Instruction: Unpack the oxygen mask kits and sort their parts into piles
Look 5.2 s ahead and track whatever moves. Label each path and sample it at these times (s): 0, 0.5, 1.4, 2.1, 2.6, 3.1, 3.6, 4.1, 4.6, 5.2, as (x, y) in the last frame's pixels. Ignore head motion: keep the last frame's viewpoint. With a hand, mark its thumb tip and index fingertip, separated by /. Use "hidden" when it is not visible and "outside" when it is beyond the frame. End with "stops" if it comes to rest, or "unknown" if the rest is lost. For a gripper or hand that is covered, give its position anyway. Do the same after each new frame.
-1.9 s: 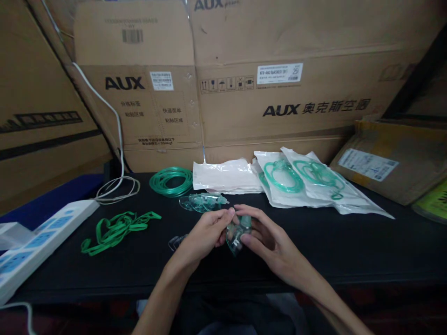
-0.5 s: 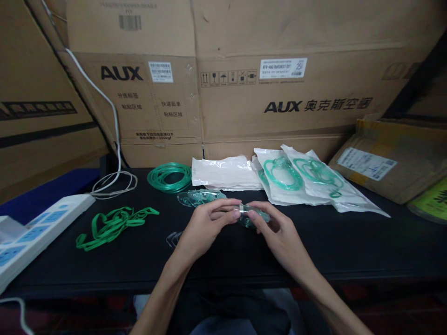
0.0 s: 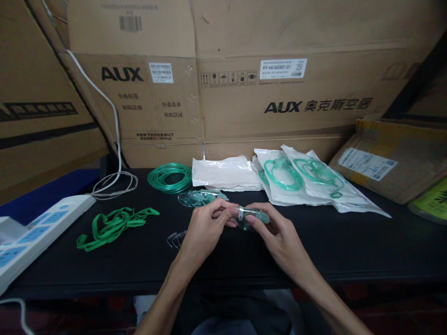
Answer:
clear green oxygen mask: (251, 218) (253, 219) (252, 218) (253, 220) (256, 220) (259, 220) (256, 221) (256, 233) (254, 236) (251, 222)
metal nose clip: (241, 214) (241, 214) (243, 213) (244, 215) (248, 214) (250, 208) (252, 209) (248, 218) (244, 226) (238, 217)
left hand: (238, 208)/(239, 212) (239, 208)/(241, 215) (240, 211)/(242, 214) (242, 215)/(242, 216) (246, 213)/(241, 210) (249, 215)/(252, 218) (252, 215)/(253, 220) (251, 223)/(256, 213) (249, 238)/(253, 221) (241, 227)/(245, 212)
right hand: (247, 217)/(245, 213) (248, 218)/(245, 219) (247, 218)/(241, 210) (247, 219)/(239, 209) (251, 216)/(245, 211) (254, 214)/(248, 205) (258, 216)/(249, 208) (253, 216)/(243, 219) (250, 219)/(249, 223) (247, 227)/(243, 215)

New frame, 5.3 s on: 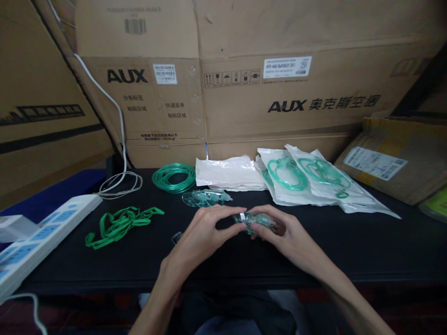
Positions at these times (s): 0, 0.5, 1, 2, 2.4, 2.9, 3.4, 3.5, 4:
clear green oxygen mask: (255, 222) (254, 226) (251, 230) (248, 231) (248, 211) (226, 190) (214, 198) stops
metal nose clip: (243, 217) (244, 221) (220, 219) (182, 236) hidden hidden hidden hidden hidden
left hand: (245, 227)/(250, 212) (246, 230)/(251, 218) (223, 226)/(224, 215) (188, 246)/(193, 231) (196, 221)/(200, 211) (212, 198)/(216, 191) stops
right hand: (251, 225)/(247, 217) (250, 231)/(246, 222) (247, 231)/(246, 228) (246, 234)/(242, 226) (245, 216)/(243, 203) (229, 195)/(230, 186) (224, 203)/(213, 188) stops

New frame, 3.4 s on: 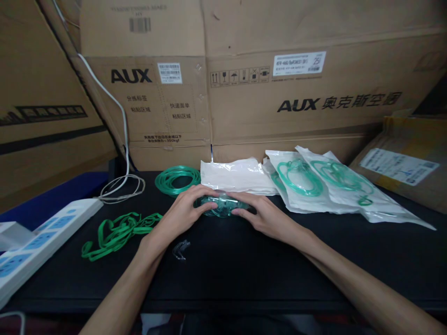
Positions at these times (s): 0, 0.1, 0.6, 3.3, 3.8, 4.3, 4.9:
white plastic kit pouch: (345, 182) (345, 182) (345, 182) (345, 182) (373, 176) (356, 173) (269, 163)
coiled green tubing: (339, 176) (339, 176) (339, 176) (339, 176) (366, 175) (356, 167) (272, 159)
clear green oxygen mask: hidden hidden hidden hidden (368, 174) (340, 173) (275, 160)
left hand: (219, 205)/(221, 198) (218, 205)/(220, 198) (217, 203)/(221, 197) (211, 192)/(214, 192) (207, 187)/(209, 188) (288, 160)/(289, 177) (255, 151)/(255, 153)

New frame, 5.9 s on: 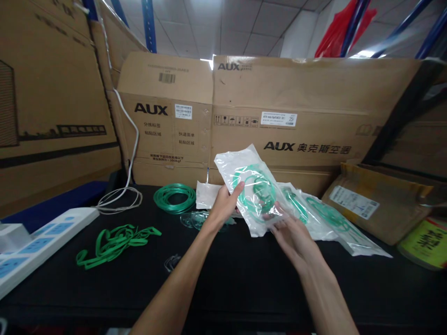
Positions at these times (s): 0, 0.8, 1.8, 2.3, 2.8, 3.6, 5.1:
white plastic kit pouch: (252, 191) (227, 177) (232, 193) (235, 199) (232, 197) stops
coiled green tubing: (254, 191) (298, 238) (348, 270) (333, 274) (293, 283) (267, 285) (262, 282)
clear green oxygen mask: (261, 193) (294, 216) (336, 244) (315, 245) (276, 253) (260, 253) (266, 244)
green elastic strap: hidden (313, 217) (336, 252) (318, 255) (279, 257) (262, 256) (261, 251)
left hand: (247, 182)/(246, 189) (216, 179)/(224, 183) unknown
right hand: (273, 203)/(270, 203) (332, 220)/(330, 227) (354, 255)/(352, 271) (342, 267)/(328, 265) (290, 251)/(294, 271) (266, 252)/(260, 251) (264, 245)/(261, 256)

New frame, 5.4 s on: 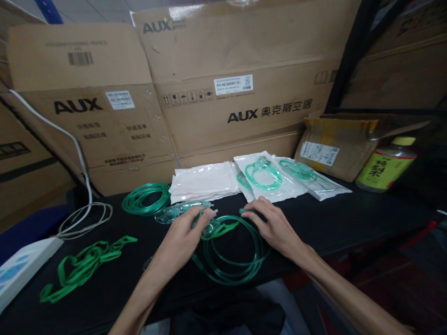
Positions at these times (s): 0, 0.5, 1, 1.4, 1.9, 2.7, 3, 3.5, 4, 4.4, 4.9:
coiled green tubing: (230, 249) (236, 253) (234, 251) (237, 248) (214, 246) (204, 234) (197, 235) (187, 228) (145, 190) (141, 195) (146, 196)
clear green oxygen mask: (208, 224) (228, 231) (215, 241) stops
green elastic strap: (221, 229) (233, 239) (231, 233) stops
left hand: (217, 211)/(220, 217) (237, 229)/(237, 222) (205, 247)/(202, 230) (217, 253)/(223, 236) (197, 228)/(186, 204) (182, 215)/(190, 204) (181, 226)/(185, 213) (164, 224)/(171, 215) (124, 193)/(134, 194) (121, 195)/(118, 197) unknown
right hand: (241, 213)/(239, 217) (239, 210)/(235, 208) (250, 234)/(250, 221) (250, 222)/(247, 217) (217, 215)/(212, 210) (216, 230)/(223, 231) (205, 216)/(216, 225) (198, 232)/(207, 236) (162, 180)/(164, 186) (145, 188)/(151, 186) (145, 180)/(151, 179)

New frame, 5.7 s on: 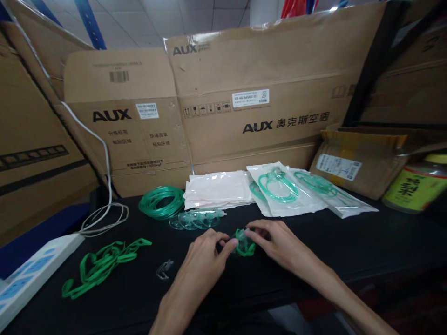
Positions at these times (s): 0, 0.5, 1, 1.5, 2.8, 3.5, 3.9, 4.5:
clear green oxygen mask: (242, 242) (234, 229) (234, 230) (241, 230) (263, 231) (254, 241) (253, 243) (266, 229)
green elastic strap: (244, 249) (242, 230) (245, 234) (244, 239) (233, 236) (241, 253) (239, 254) (204, 243)
left hand: (237, 241)/(234, 241) (232, 235)/(236, 222) (238, 235)/(240, 224) (233, 230)/(230, 227) (219, 231)/(216, 240) (249, 247)/(248, 263) (245, 245)/(243, 263) (201, 233)/(198, 252)
right hand: (245, 231)/(244, 229) (245, 232)/(243, 226) (241, 247)/(238, 219) (242, 247)/(237, 219) (262, 236)/(258, 220) (255, 249)/(246, 237) (252, 249)/(246, 236) (258, 226)/(259, 213)

